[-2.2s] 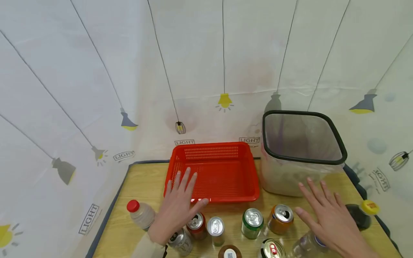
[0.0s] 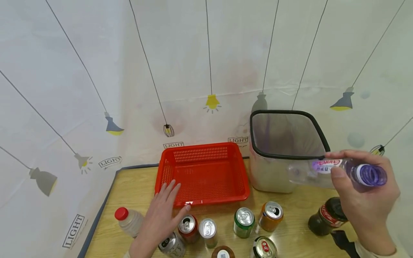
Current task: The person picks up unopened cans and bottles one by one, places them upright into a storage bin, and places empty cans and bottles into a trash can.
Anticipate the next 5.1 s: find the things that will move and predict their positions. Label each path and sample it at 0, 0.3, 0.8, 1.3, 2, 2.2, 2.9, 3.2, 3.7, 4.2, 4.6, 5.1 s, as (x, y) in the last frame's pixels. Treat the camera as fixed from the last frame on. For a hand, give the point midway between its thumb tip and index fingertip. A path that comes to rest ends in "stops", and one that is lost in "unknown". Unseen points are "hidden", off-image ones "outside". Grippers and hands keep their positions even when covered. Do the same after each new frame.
clear plastic bottle with purple cap: (330, 173) (311, 142) (291, 143) (286, 144) hidden hidden hidden hidden hidden hidden hidden hidden
orange soda can: (270, 216) (270, 216) (270, 216) (270, 216) (270, 216) (270, 216) (270, 216) (270, 216) (273, 213) (299, 194) (306, 158) (295, 135)
left hand: (188, 192) (185, 193) (187, 192) (196, 183) (236, 151) (245, 144) (261, 141) stops
right hand: (332, 158) (319, 128) (291, 129) (280, 134) (303, 147) (306, 168) (282, 196) (269, 201) (266, 203) (296, 185) (307, 149) (296, 129)

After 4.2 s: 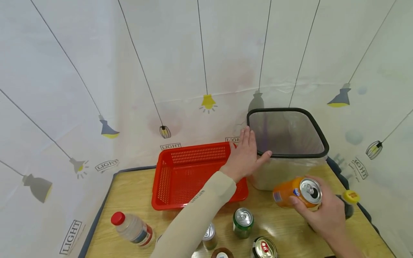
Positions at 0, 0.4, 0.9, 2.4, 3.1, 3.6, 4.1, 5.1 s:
orange soda can: (296, 193) (302, 157) (291, 134) hidden hidden hidden hidden hidden
left hand: (259, 141) (259, 141) (259, 141) (259, 142) (258, 141) (259, 141) (234, 140) (193, 176)
right hand: (294, 184) (304, 148) (292, 128) (282, 131) (302, 141) stops

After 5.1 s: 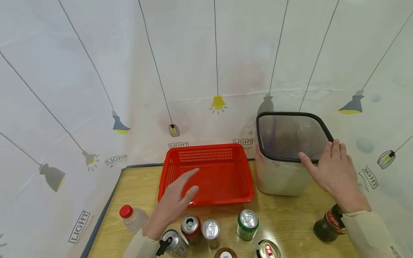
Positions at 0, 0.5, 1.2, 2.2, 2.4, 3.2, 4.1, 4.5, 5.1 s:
red soda can: (192, 229) (192, 229) (193, 227) (194, 231) (195, 231) (187, 214) (227, 166) (267, 132) (282, 140)
left hand: (201, 175) (197, 205) (203, 220) (201, 228) (201, 226) (191, 209) (226, 161) (267, 129) (282, 135)

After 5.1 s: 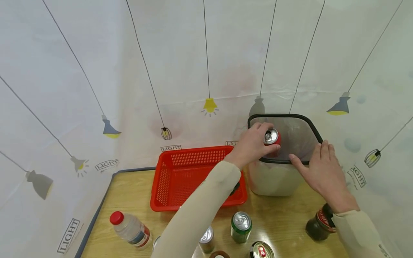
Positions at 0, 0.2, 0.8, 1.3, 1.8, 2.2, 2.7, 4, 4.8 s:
left hand: (273, 136) (274, 143) (273, 141) (259, 145) (223, 162) (203, 174) (183, 184) (131, 193) (119, 206)

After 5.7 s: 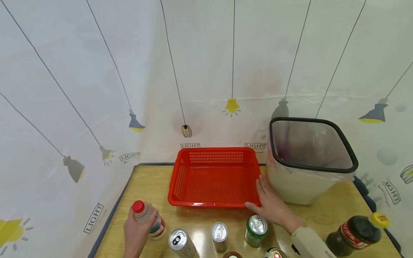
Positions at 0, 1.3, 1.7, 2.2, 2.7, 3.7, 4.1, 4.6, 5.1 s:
water bottle with red cap: (150, 221) (186, 155) (189, 154) (192, 155) stops
left hand: (154, 204) (191, 144) (196, 146) (197, 147) (197, 148) (181, 162) (171, 183) (175, 207) (181, 223)

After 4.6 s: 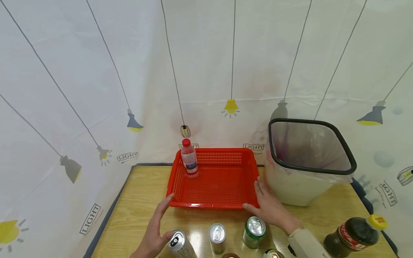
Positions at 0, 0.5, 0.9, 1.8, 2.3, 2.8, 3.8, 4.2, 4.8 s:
tall silver can with black tab: (181, 245) (181, 245) (181, 245) (182, 242) (180, 227) (177, 200) (186, 171) (188, 172) (188, 175)
left hand: (174, 208) (179, 224) (176, 228) (191, 232) (191, 220) (187, 192) (192, 160) (191, 164) (192, 167)

